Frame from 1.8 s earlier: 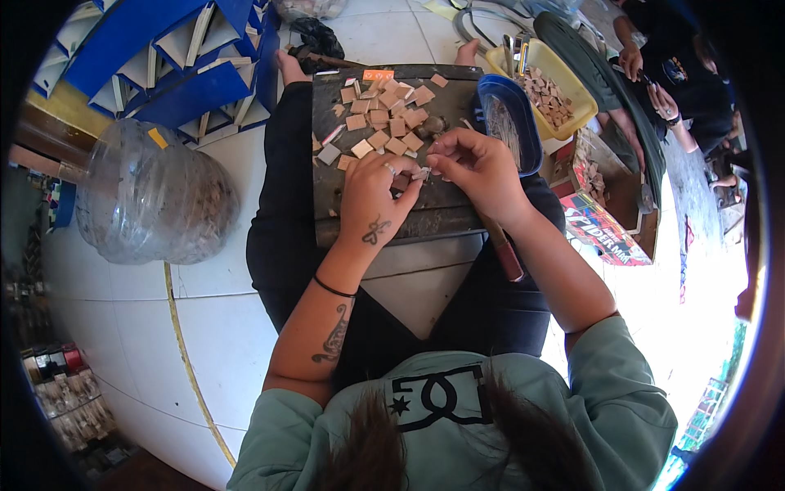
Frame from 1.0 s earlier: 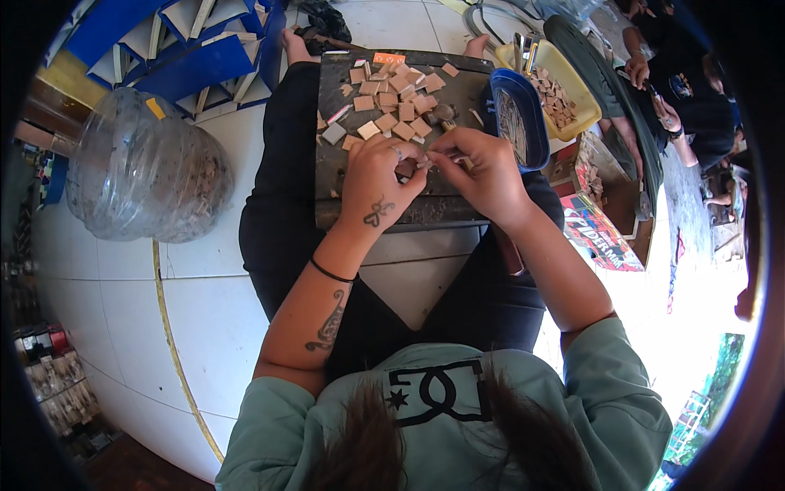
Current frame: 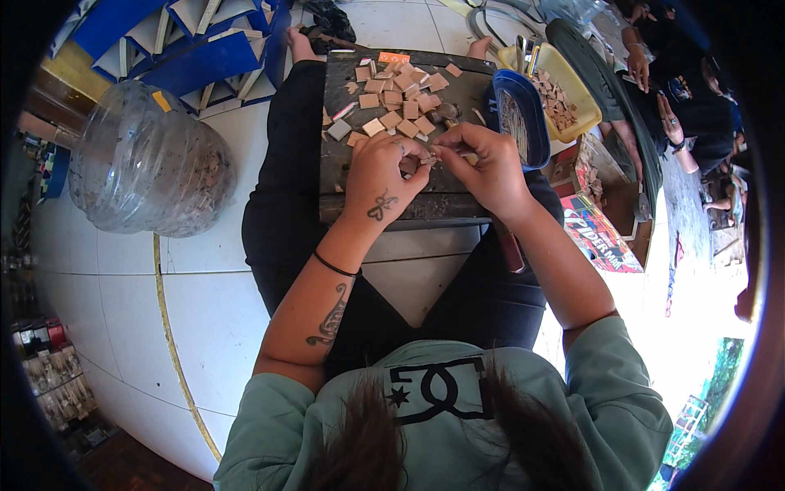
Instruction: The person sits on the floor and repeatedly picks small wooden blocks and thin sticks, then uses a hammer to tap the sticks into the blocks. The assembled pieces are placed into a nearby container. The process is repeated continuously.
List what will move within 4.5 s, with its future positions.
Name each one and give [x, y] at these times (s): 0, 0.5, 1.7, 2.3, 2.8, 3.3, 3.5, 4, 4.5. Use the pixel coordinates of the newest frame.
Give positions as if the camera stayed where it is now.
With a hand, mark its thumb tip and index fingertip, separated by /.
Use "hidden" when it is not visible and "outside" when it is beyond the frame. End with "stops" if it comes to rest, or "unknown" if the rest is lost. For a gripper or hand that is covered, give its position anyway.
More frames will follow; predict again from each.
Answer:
wooden-handled hammer with red grip: [500, 233] [500, 233] [500, 233] [493, 181] [492, 207] [494, 200] [494, 199] [491, 194] [479, 173]

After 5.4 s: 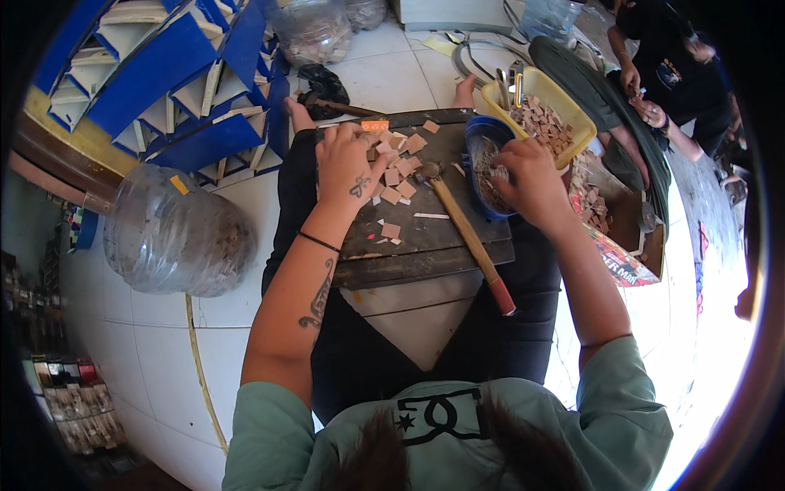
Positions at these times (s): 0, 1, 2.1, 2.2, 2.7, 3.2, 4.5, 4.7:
thin metal stick: hidden hidden hidden hidden [499, 162] [501, 159] [420, 215] [419, 215]
left hand: [379, 156]/[373, 140] [415, 225]/[411, 218] [413, 225]/[408, 218] [414, 225]/[408, 219] [414, 225]/[407, 219] [414, 224]/[410, 218] [417, 227]/[414, 223] [416, 226]/[414, 223]
right hand: [501, 180]/[501, 164] [498, 177]/[497, 173] [498, 160]/[488, 156] [501, 163]/[496, 159] [511, 165]/[504, 161] [498, 159]/[496, 157] [423, 210]/[424, 202] [424, 211]/[425, 203]

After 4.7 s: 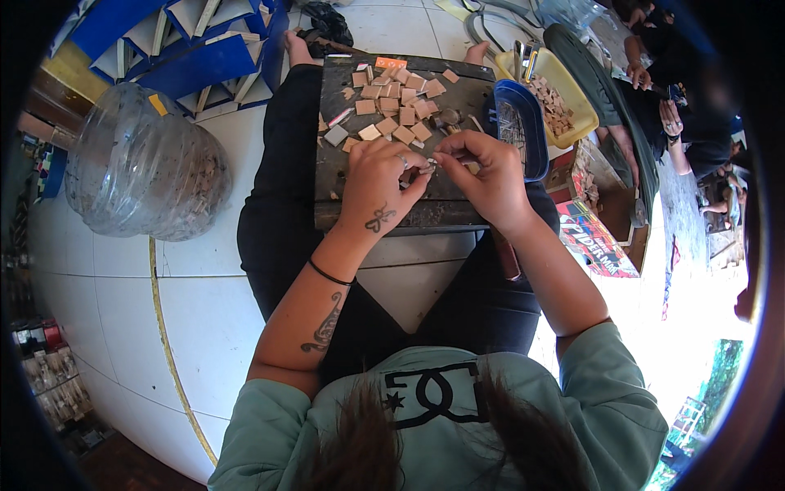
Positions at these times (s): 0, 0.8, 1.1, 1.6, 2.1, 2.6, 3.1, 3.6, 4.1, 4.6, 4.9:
wooden-handled hammer with red grip: [498, 238] [498, 238] [498, 238] [498, 238] [487, 187] [524, 189] [517, 197] [492, 189] [491, 199] stops
thin metal stick: [432, 162] [433, 162] [433, 162] [431, 158] hidden hidden hidden hidden [459, 188] [455, 177] [451, 176]
left hand: [425, 174]/[424, 170] [424, 174]/[421, 169] [425, 175]/[421, 170] [427, 170]/[425, 166] [428, 170]/[426, 170] [426, 169]/[424, 168] [422, 166]/[421, 167] [424, 163]/[424, 159] [451, 202]/[450, 198] [451, 189]/[454, 203] [447, 190]/[450, 201]
right hand: [440, 158]/[441, 150] [444, 162]/[444, 154] [444, 163]/[443, 152] [438, 164]/[439, 155] [496, 230]/[502, 191] [545, 264]/[552, 214] [542, 273]/[546, 228] [511, 246]/[513, 203] [465, 182]/[467, 164] [464, 151]/[458, 169] [463, 149]/[454, 172]

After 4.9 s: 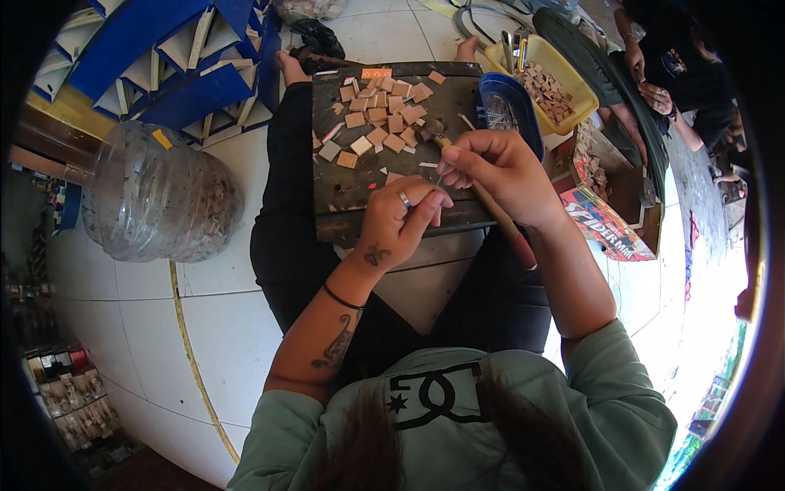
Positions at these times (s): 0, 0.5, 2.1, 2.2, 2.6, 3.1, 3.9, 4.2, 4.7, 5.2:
wooden-handled hammer with red grip: [482, 196] [482, 196] [487, 191] [488, 190] [503, 178] [506, 178] [497, 178] [468, 176] stops
left hand: [437, 193]/[444, 203] [425, 203]/[430, 191] [425, 165]/[418, 170] [426, 165]/[419, 170] [424, 165]/[418, 166] [422, 166]/[418, 166] [421, 165]/[417, 161] [416, 163]/[414, 164] [441, 179]/[439, 163] [390, 154]/[385, 134]
right hand: [446, 151]/[442, 174] [442, 168]/[443, 166] [537, 250]/[530, 198] [536, 250]/[529, 198] [536, 251]/[530, 200] [539, 249]/[539, 199] [522, 245]/[520, 190] [473, 224]/[477, 179] [536, 153]/[530, 142] [519, 123]/[509, 114]

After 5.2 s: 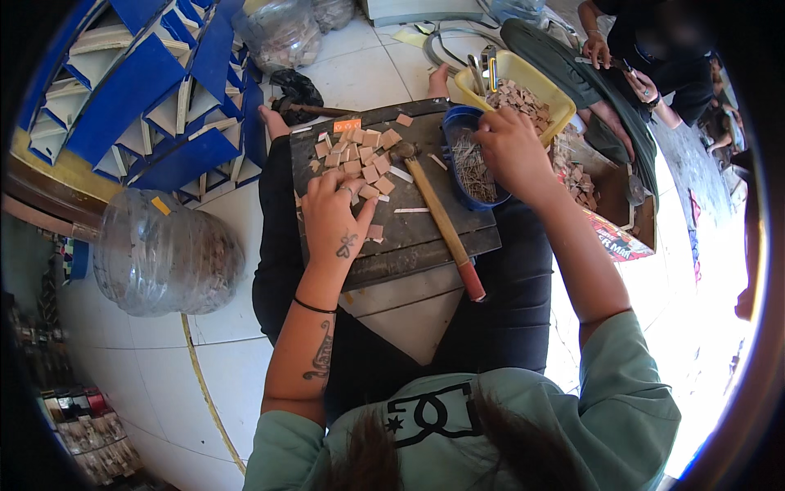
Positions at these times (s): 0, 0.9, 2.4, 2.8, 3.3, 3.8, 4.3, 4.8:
wooden-handled hammer with red grip: [440, 216] [440, 216] [447, 218] [469, 199] [480, 229] [473, 238] [477, 229] [451, 223]
left hand: [369, 202]/[361, 184] [404, 222]/[403, 212] [410, 216]/[405, 216] [409, 213]/[403, 215] [409, 211]/[403, 214] [408, 211]/[403, 212] [408, 212]/[403, 216] [405, 229]/[401, 229]
right hand: [490, 151]/[479, 144] [459, 165]/[457, 156] [463, 256]/[462, 216] [502, 256]/[491, 224] [521, 305]/[513, 257] [519, 306]/[508, 261] [521, 300]/[510, 254] [470, 257]/[470, 220]

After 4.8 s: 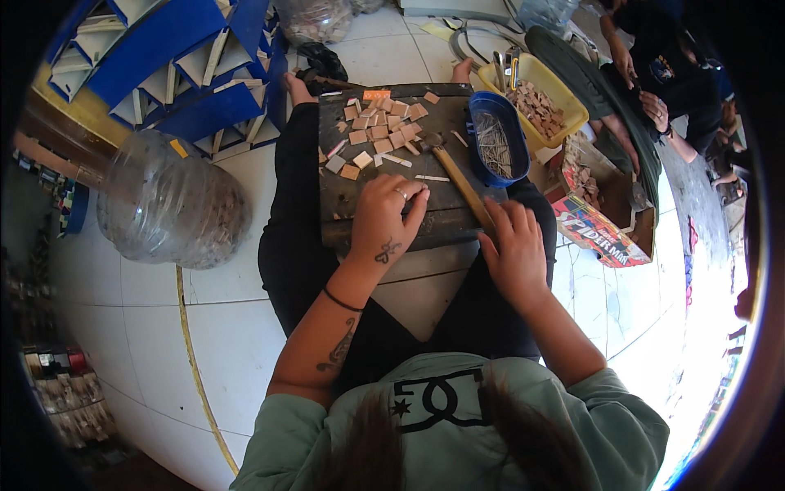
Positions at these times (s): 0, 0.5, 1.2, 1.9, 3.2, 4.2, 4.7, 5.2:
wooden-handled hammer with red grip: [469, 194] [439, 147] [439, 147] [439, 147] [497, 189] [489, 204] [473, 225] [479, 219]
thin metal stick: hidden hidden [435, 179] [429, 166] hidden [419, 191] stops
left hand: [424, 194]/[421, 194] [436, 191]/[434, 182] [428, 193]/[430, 200] [432, 174]/[425, 176] [431, 169]/[425, 173] [406, 205]/[403, 197] stops
right hand: [482, 230]/[488, 192] [437, 164]/[438, 160] [444, 156]/[438, 169] [437, 165]/[441, 156] [532, 253]/[526, 208] [516, 260]/[512, 227] [501, 273]/[496, 233] [507, 268]/[503, 231]

